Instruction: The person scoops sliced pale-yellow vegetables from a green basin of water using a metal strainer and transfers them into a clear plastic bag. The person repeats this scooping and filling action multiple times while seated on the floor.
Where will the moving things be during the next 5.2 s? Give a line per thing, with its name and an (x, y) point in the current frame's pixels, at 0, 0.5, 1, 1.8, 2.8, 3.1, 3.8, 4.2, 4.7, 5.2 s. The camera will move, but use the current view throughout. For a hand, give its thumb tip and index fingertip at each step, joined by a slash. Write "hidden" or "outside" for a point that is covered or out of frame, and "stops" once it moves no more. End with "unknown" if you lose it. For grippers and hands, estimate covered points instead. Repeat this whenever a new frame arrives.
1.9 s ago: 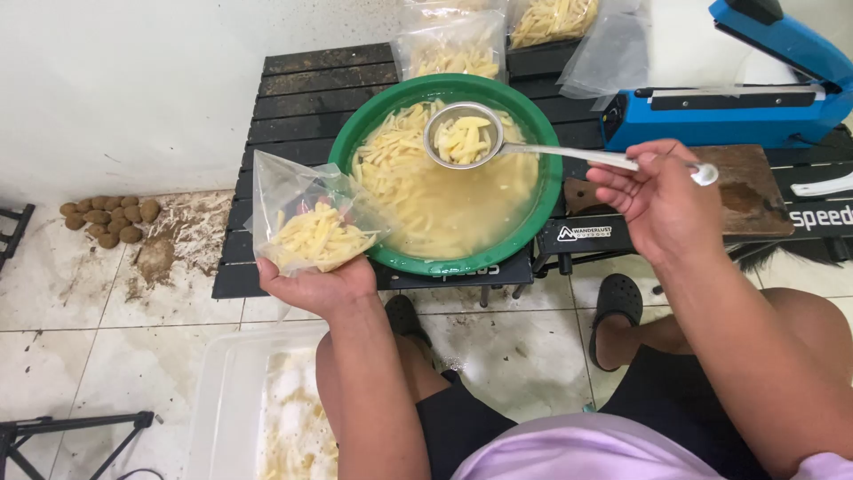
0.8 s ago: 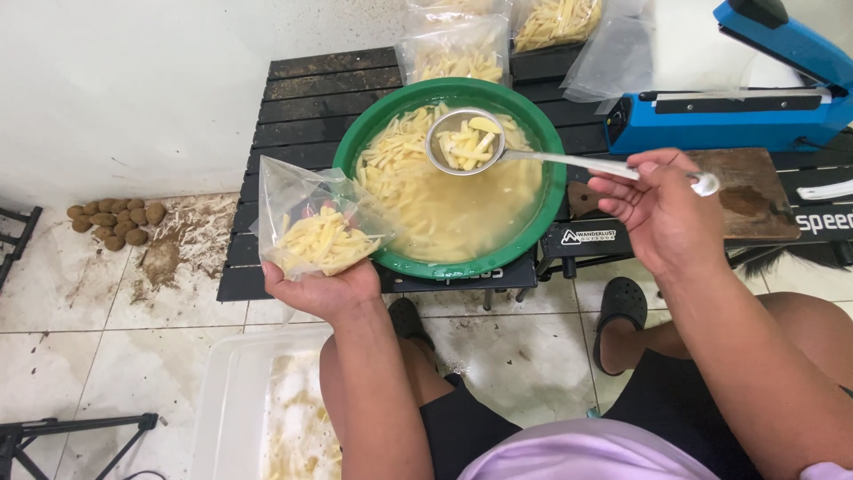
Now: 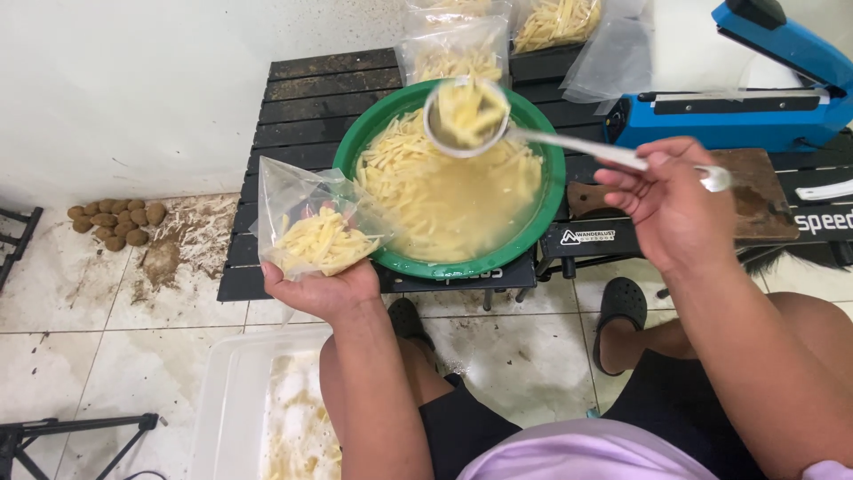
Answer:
long-handled metal strainer: (520, 133) (521, 101) (517, 91) (509, 145) (515, 116) (508, 152) (496, 163) (509, 156) (483, 188) (478, 195)
scoopful of pale-yellow potato strips: (469, 111) (459, 72) (454, 64) (451, 129) (452, 91) (455, 138) (448, 149) (452, 141) (418, 178) (413, 186)
left hand: (268, 263)/(285, 215) (266, 261)/(280, 214) (267, 261)/(282, 214) (266, 263)/(282, 215) (269, 261)/(279, 213) (273, 268)/(277, 213) (277, 268)/(277, 218) (283, 264)/(281, 220) (288, 257)/(297, 210) (289, 250)/(300, 201)
right hand: (649, 156)/(643, 154) (670, 146)/(665, 142) (669, 143)/(665, 139) (644, 158)/(644, 159) (665, 143)/(660, 146) (638, 165)/(637, 167) (617, 180)/(619, 179) (663, 172)/(659, 170) (654, 194)/(647, 196) (651, 198)/(644, 200)

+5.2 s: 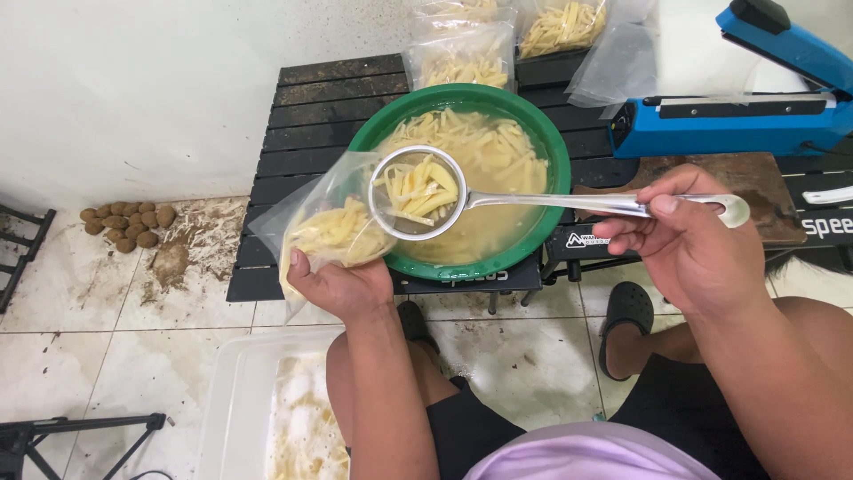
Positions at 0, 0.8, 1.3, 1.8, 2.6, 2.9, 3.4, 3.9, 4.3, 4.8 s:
long-handled metal strainer: (482, 199) (487, 182) (438, 203) (416, 222) (430, 210) (450, 195) (533, 146) (564, 146) (554, 167) (546, 201)
clear plastic bag of potato strips: (329, 224) (349, 214) (365, 208) (363, 215) (356, 218) (356, 217) (347, 219) stops
scoopful of pale-yellow potato strips: (418, 189) (424, 171) (368, 193) hidden hidden hidden hidden hidden hidden hidden
left hand: (298, 252)/(309, 204) (320, 253)/(321, 198) (342, 245)/(338, 192) (335, 249)/(331, 189) (319, 255)/(318, 203) (312, 251)/(318, 198) (319, 257)/(312, 202) (303, 255)/(309, 201) stops
right hand: (653, 202)/(647, 204) (662, 193)/(660, 196) (577, 288)/(564, 287) (547, 335)/(531, 326) (599, 338)/(567, 324) (629, 318)/(612, 314) (701, 253)/(702, 237) (648, 236)/(643, 226) (634, 236)/(627, 230) (658, 209)/(649, 213)

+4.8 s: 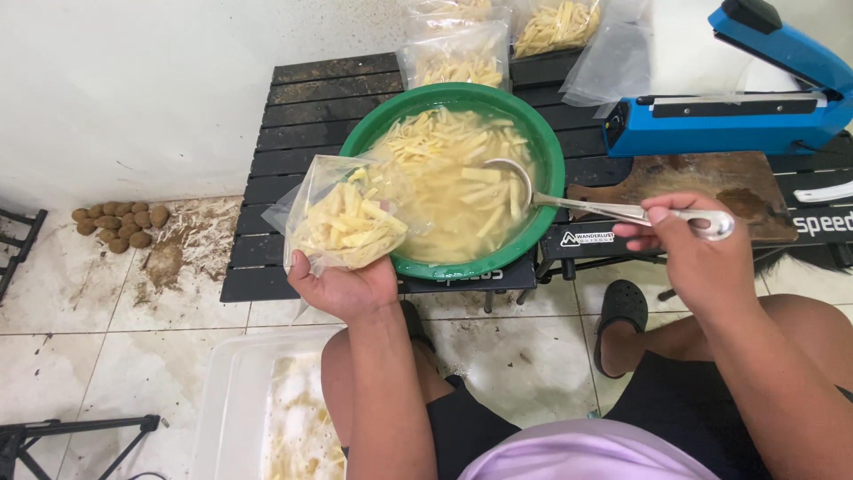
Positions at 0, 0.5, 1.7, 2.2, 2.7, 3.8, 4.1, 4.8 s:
long-handled metal strainer: (541, 199) (539, 200) (534, 195) (527, 200) (530, 194) (537, 194) (543, 181) (528, 196)
scoopful of pale-yellow potato strips: (493, 191) (485, 197) (479, 189) (477, 188) (476, 184) (482, 186) (490, 169) (475, 188)
right hand: (652, 206)/(644, 211) (667, 201)/(664, 202) (666, 200)/(669, 204) (630, 217)/(635, 218) (643, 212)/(645, 214) (657, 219)/(660, 222) (664, 212)/(667, 216) (633, 217)/(635, 219)

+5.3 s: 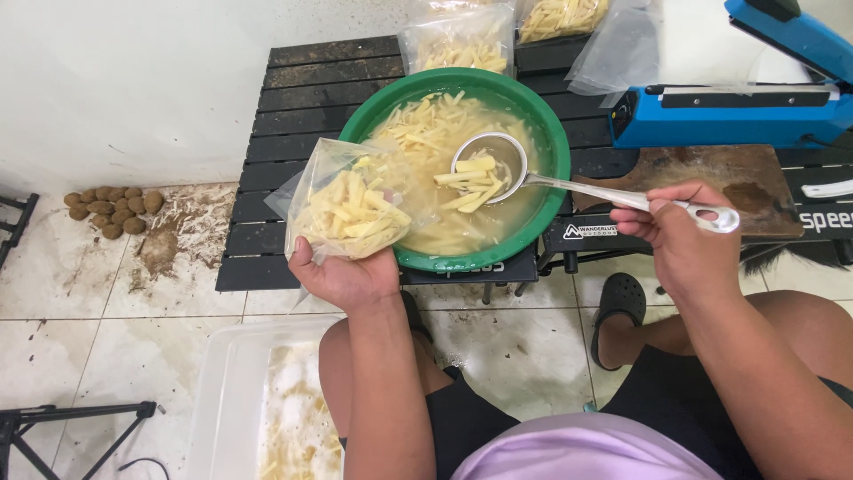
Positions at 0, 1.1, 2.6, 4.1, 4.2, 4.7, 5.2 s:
scoopful of pale-yellow potato strips: (473, 181) (471, 177) (476, 175) (481, 174) (483, 172) (485, 165) (484, 158)
right hand: (651, 197)/(652, 198) (644, 199)/(644, 199) (645, 192)/(648, 192) (653, 195)/(654, 192) (651, 199)/(652, 196) (668, 196)/(673, 196) (670, 192)/(670, 190)

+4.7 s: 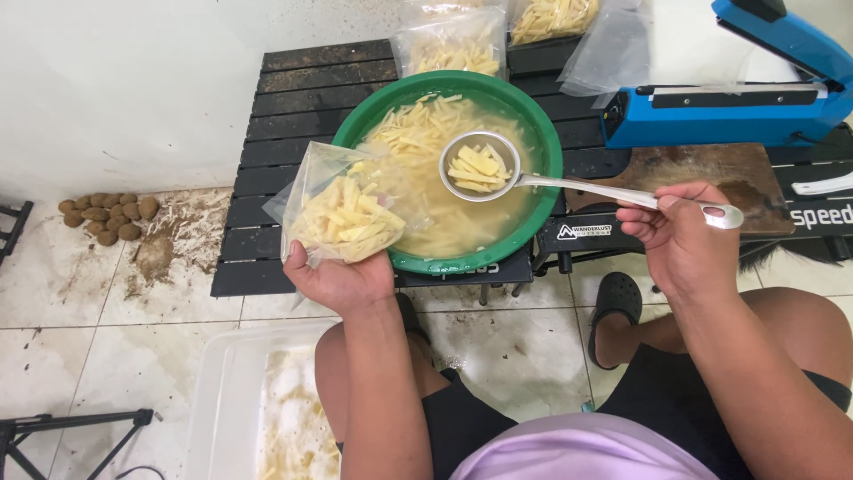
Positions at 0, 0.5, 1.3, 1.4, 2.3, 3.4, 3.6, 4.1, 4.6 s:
long-handled metal strainer: (530, 180) (532, 176) (526, 164) (525, 166) (533, 140) (525, 169) (534, 140) (528, 161) (525, 175)
scoopful of pale-yellow potato strips: (478, 168) (477, 162) (465, 152) (465, 155) (470, 119) (470, 159) (474, 126) (470, 151) (472, 166)
right hand: (660, 197)/(664, 197) (661, 193)/(661, 192) (655, 182)/(660, 181) (653, 184)/(658, 182) (677, 171)/(678, 166) (651, 186)/(656, 181) (677, 173)/(681, 169) (658, 181)/(663, 177) (649, 188)/(653, 181)

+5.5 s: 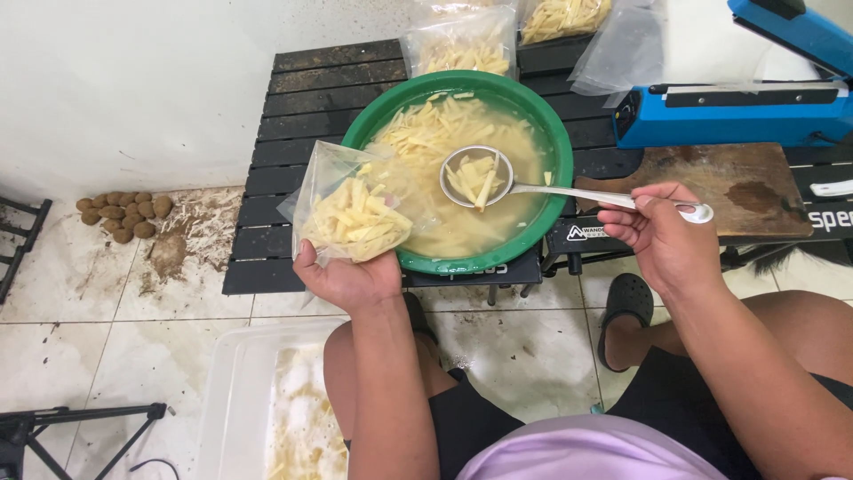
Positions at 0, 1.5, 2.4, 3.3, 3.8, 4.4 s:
long-handled metal strainer: (524, 188) (529, 186) (523, 186) (522, 186) (540, 165) (543, 160)
scoopful of pale-yellow potato strips: (475, 179) (477, 176) (473, 175) (470, 180) (485, 153) (487, 149)
right hand: (637, 200)/(638, 195) (643, 195)/(645, 194) (639, 193)/(641, 190) (643, 193)/(644, 190) (673, 183)/(676, 179) (677, 182)/(681, 177)

